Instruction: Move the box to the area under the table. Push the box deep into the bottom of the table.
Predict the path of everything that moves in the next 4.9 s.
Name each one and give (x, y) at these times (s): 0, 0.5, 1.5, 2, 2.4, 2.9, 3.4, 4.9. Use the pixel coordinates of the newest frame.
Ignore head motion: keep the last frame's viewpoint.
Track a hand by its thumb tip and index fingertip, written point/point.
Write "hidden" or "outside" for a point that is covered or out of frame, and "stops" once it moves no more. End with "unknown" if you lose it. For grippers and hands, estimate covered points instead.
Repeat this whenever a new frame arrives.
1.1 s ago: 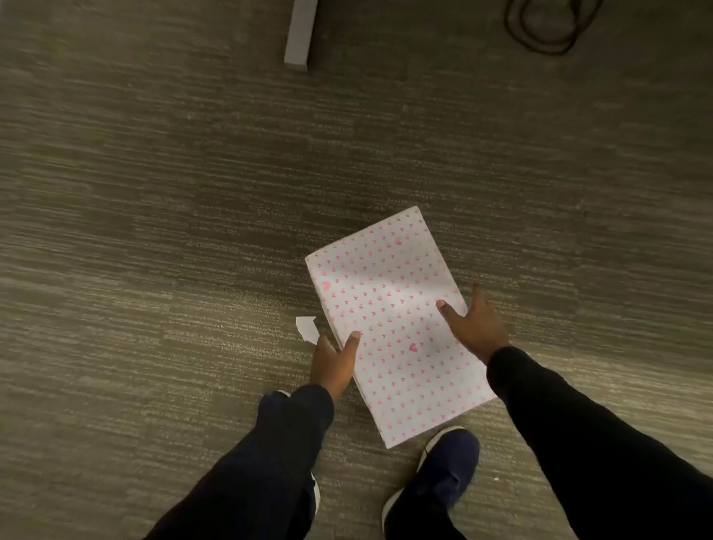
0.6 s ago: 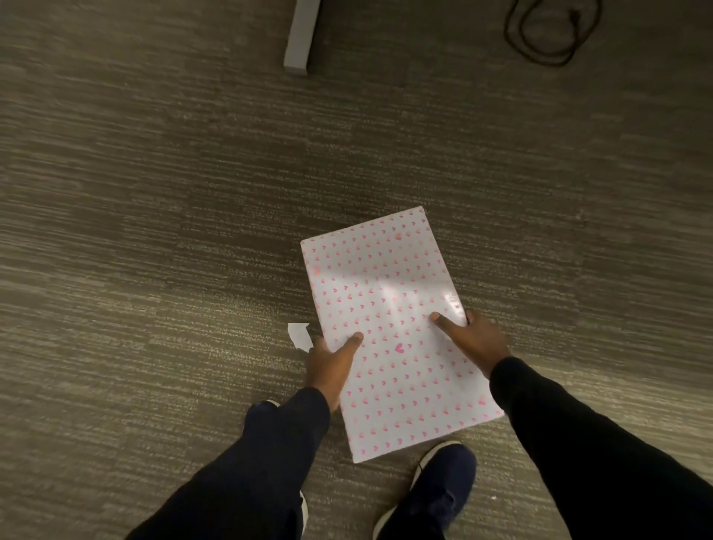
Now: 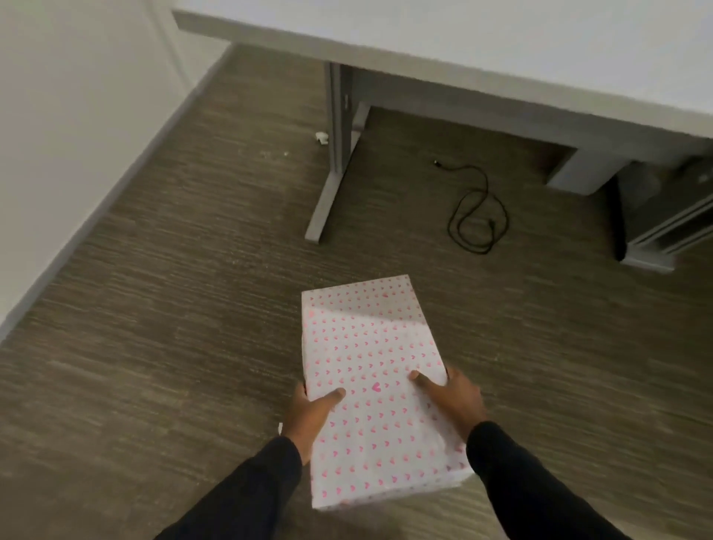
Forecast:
white box with pink heart pattern: (379, 390) (368, 279) (382, 221) (384, 217) (385, 218) (382, 207) (379, 205) (359, 202)
left hand: (348, 393)/(332, 385) (341, 292)/(329, 290) (369, 222)/(352, 219) (373, 214)/(356, 212) (383, 243)/(357, 220) (374, 245)/(361, 211) (372, 237)/(378, 219) (336, 241)/(329, 217)
right hand: (414, 365)/(433, 362) (389, 253)/(410, 249) (395, 212)/(409, 208) (398, 211)/(412, 203) (413, 211)/(426, 209) (403, 210)/(412, 211) (403, 213)/(415, 207) (368, 230)/(387, 212)

